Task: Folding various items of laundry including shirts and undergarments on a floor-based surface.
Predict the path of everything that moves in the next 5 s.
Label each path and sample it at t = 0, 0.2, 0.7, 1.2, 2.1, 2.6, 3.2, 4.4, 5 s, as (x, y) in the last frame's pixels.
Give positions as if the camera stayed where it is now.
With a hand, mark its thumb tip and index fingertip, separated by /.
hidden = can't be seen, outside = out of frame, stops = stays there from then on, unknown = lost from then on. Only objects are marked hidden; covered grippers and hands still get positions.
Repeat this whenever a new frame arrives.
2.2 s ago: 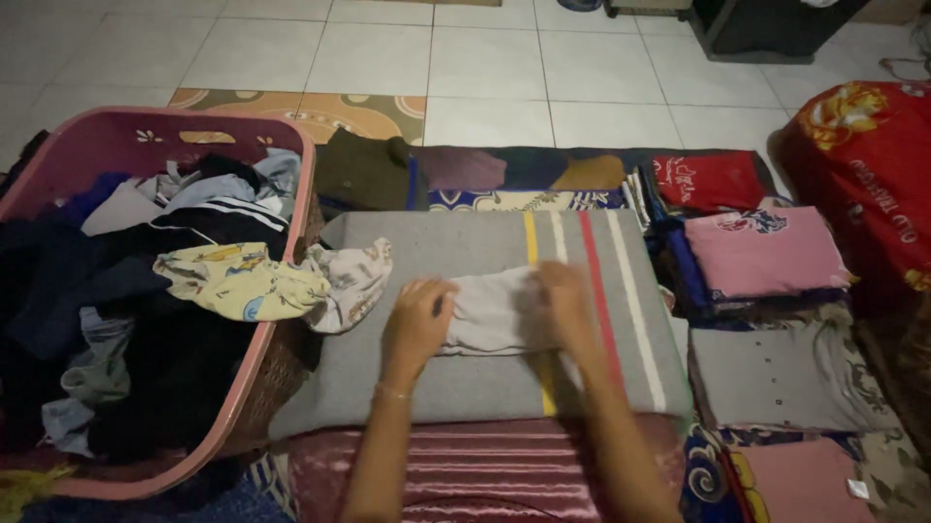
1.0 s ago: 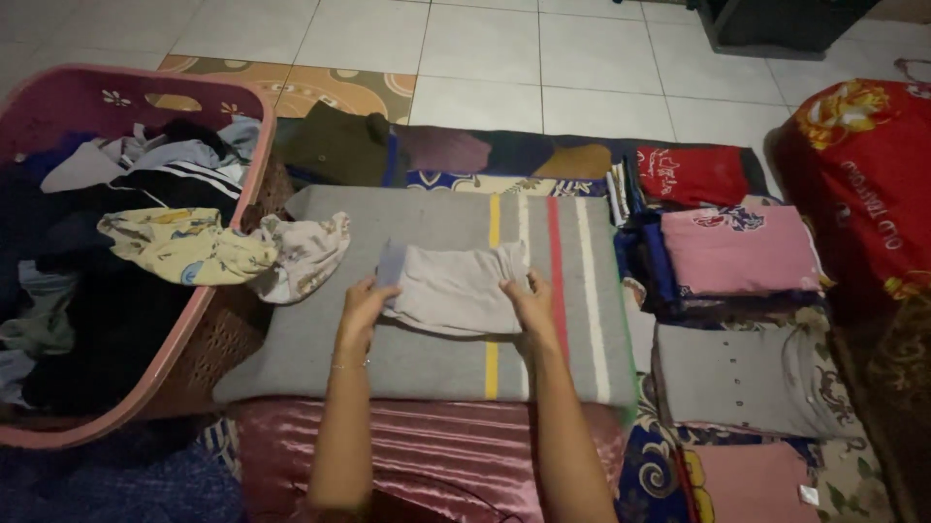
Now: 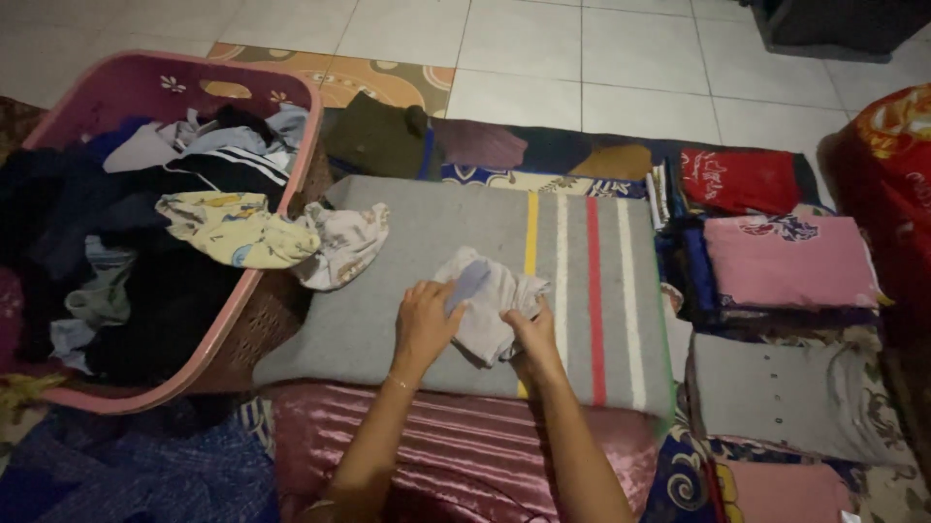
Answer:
light gray underwear with blue waistband: (489, 305) (487, 305) (486, 308) (487, 309) (486, 314) (482, 314) (482, 319) (485, 326) (487, 315)
left hand: (464, 305)/(454, 282) (456, 293)/(450, 275) (442, 289)/(445, 283) (455, 305)/(462, 285) (454, 300)/(465, 294) (446, 311)/(472, 293) (454, 320)/(467, 285) (495, 275)/(501, 258) (470, 329)/(470, 304)
right hand: (504, 312)/(517, 285) (504, 312)/(513, 288) (506, 315)/(518, 293) (501, 320)/(507, 295) (498, 326)/(503, 307) (494, 321)/(493, 309) (504, 324)/(506, 314) (504, 294)/(510, 305) (509, 330)/(559, 308)

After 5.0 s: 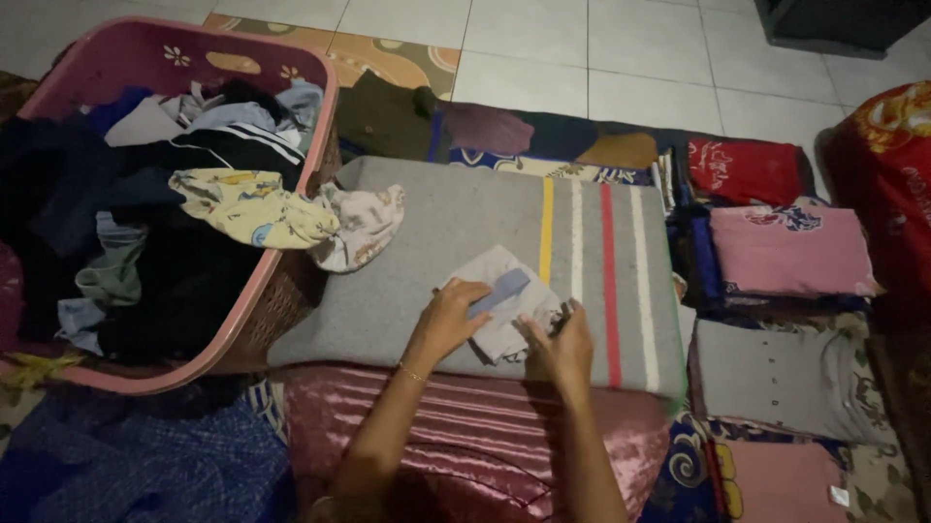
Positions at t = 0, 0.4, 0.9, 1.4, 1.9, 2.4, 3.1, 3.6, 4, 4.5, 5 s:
light gray underwear with blue waistband: (503, 302) (502, 302) (503, 303) (500, 306) (501, 305) (488, 282) (491, 276) (500, 277) (496, 276) (490, 279) (483, 275)
left hand: (488, 315)/(487, 291) (487, 309)/(483, 280) (489, 314)/(493, 283) (488, 308)/(493, 291) (473, 298)/(483, 292) (484, 299)/(485, 276) (485, 306)/(503, 279) (488, 292)/(503, 267) (491, 304)/(509, 281) (472, 312)/(472, 284) (455, 297)/(453, 278)
right hand: (525, 318)/(575, 297) (501, 325)/(560, 292) (507, 329)/(565, 301) (513, 336)/(551, 295) (513, 333)/(550, 297) (511, 310)/(524, 263) (473, 320)/(464, 297) (519, 295)/(526, 274) (507, 290)/(508, 279) (524, 279)/(529, 268) (511, 296)/(515, 277)

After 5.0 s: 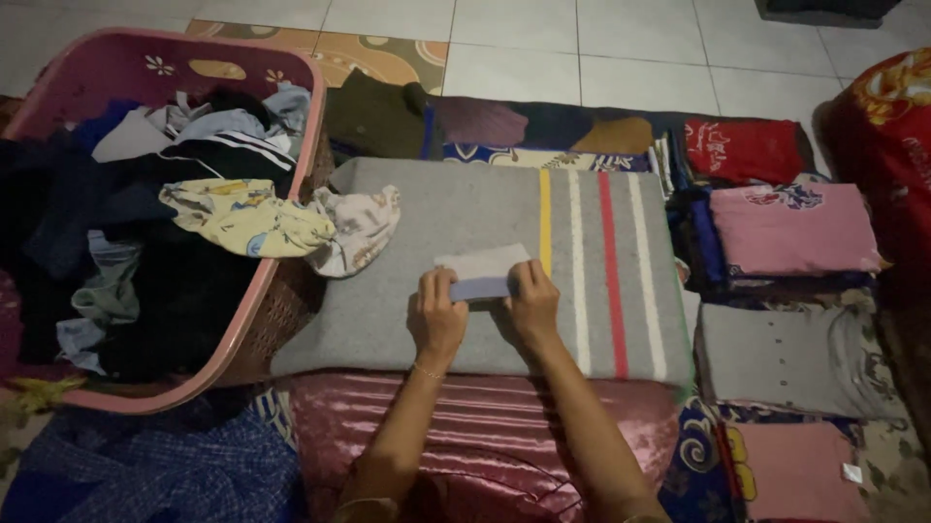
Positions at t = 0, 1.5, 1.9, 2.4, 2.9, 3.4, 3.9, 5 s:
light gray underwear with blue waistband: (482, 273) (529, 293) (668, 313) (663, 335) (685, 315) stops
white patterned underwear: (356, 230) (356, 230) (356, 230) (356, 230) (356, 230) (349, 234) (395, 245) (467, 278)
left hand: (455, 296)/(451, 278) (514, 282)/(505, 271) (598, 256)/(608, 276) (607, 269)/(608, 287) (581, 258)/(588, 277) (362, 265)/(376, 272) (354, 267)/(334, 258) (422, 280)/(415, 267)
right hand: (511, 291)/(514, 273) (552, 288)/(550, 269) (709, 305)/(696, 306) (695, 351)/(690, 357) (705, 293)/(703, 284) (414, 263)/(406, 254) (445, 256)/(439, 253) (520, 270)/(525, 259)

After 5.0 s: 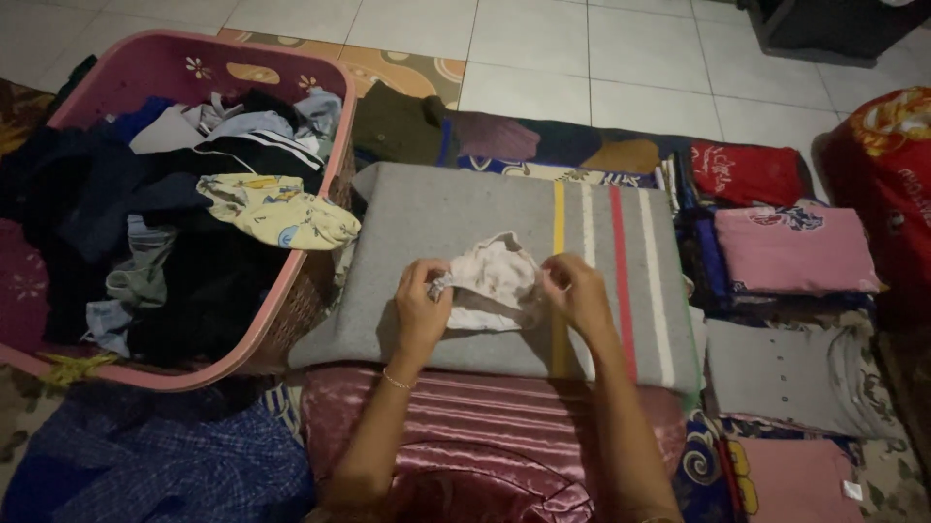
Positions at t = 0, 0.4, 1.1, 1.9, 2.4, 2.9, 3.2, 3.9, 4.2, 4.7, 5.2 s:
white patterned underwear: (490, 282) (495, 283) (504, 285) (502, 286) (499, 290) (504, 294) (486, 290) (521, 307) (517, 285) (534, 317) (575, 268)
left hand: (445, 282)/(440, 269) (460, 306)/(463, 289) (505, 240)/(496, 234) (494, 236)/(503, 243) (494, 238)/(503, 243) (485, 258)/(474, 244) (498, 347)/(501, 317) (431, 271)/(445, 259) (436, 242)/(447, 241) (455, 270)/(455, 259) (499, 203)/(502, 185)
right hand: (541, 278)/(546, 267) (531, 302)/(528, 287) (534, 237)/(536, 217) (523, 241)/(521, 231) (535, 217)/(538, 221) (529, 267)/(529, 261) (533, 293)/(527, 289) (599, 260)/(585, 258) (603, 274)/(607, 269) (613, 299)/(604, 292) (580, 353)/(571, 340)

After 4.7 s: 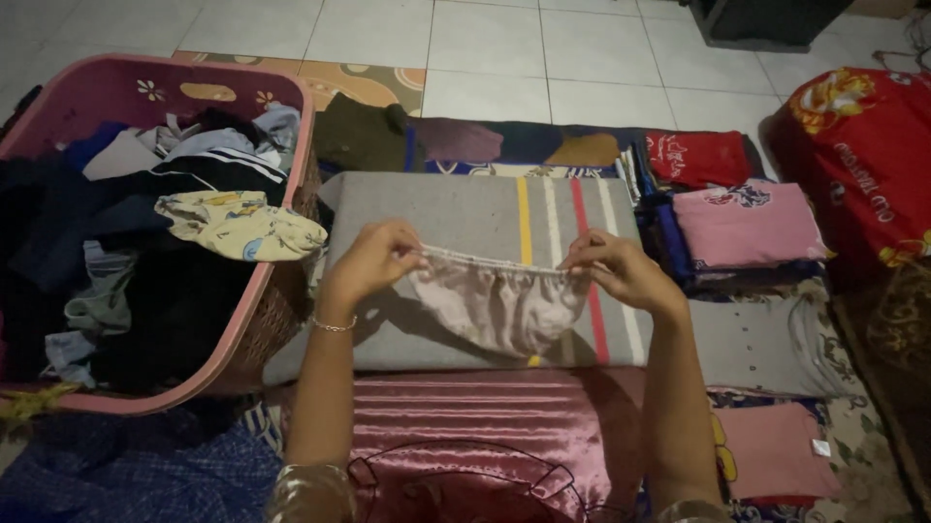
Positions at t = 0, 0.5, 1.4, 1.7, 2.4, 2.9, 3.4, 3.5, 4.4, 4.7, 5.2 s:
white patterned underwear: (502, 301) (539, 252) (490, 312) (497, 308) (493, 311) (496, 291) (492, 290) (487, 287) (489, 300) (486, 303) (495, 300)
left hand: (424, 263)/(423, 253) (461, 197)/(463, 180) (498, 315)/(474, 273) (502, 313)/(477, 273) (421, 332)/(437, 306) (465, 294)/(458, 295) (462, 289)/(431, 261) (467, 287)/(433, 243) (484, 310)/(474, 286) (479, 307)/(436, 275) (478, 314)/(451, 294)
right hand: (574, 276)/(566, 271) (550, 333)/(540, 320) (508, 300)/(502, 285) (540, 282)/(547, 271) (561, 344)/(547, 308) (533, 301)/(536, 314) (530, 291)/(539, 286) (526, 279)/(524, 264) (510, 284)/(511, 259) (523, 282)/(527, 261) (536, 283)/(544, 290)

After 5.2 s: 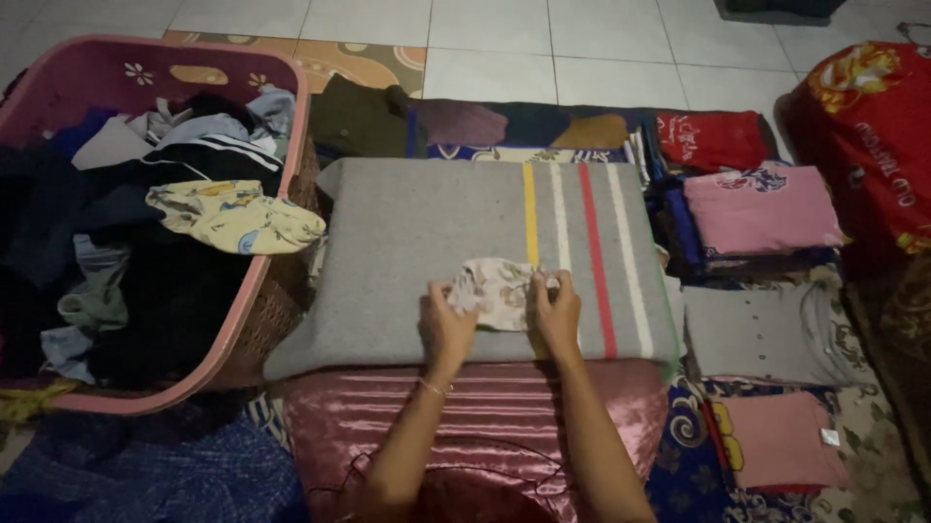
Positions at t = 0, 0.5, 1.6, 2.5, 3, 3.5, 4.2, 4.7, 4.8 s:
white patterned underwear: (495, 293) (515, 297) (514, 299) (507, 278) (502, 278) (501, 278) (492, 280) (502, 282) (502, 278)
left hand: (477, 308)/(449, 287) (479, 303)/(497, 270) (497, 298)/(505, 285) (496, 302)/(503, 279) (492, 302)/(511, 265) (484, 302)/(507, 262) (486, 309)/(476, 293) (487, 294)/(482, 284) (487, 290)/(481, 281)
right hand: (537, 276)/(545, 282) (541, 289)/(544, 295) (537, 289)/(534, 292) (520, 340)/(490, 307) (500, 324)/(487, 303) (517, 289)/(516, 280) (514, 286)/(521, 274) (521, 287)/(524, 277) (522, 283)/(529, 268)

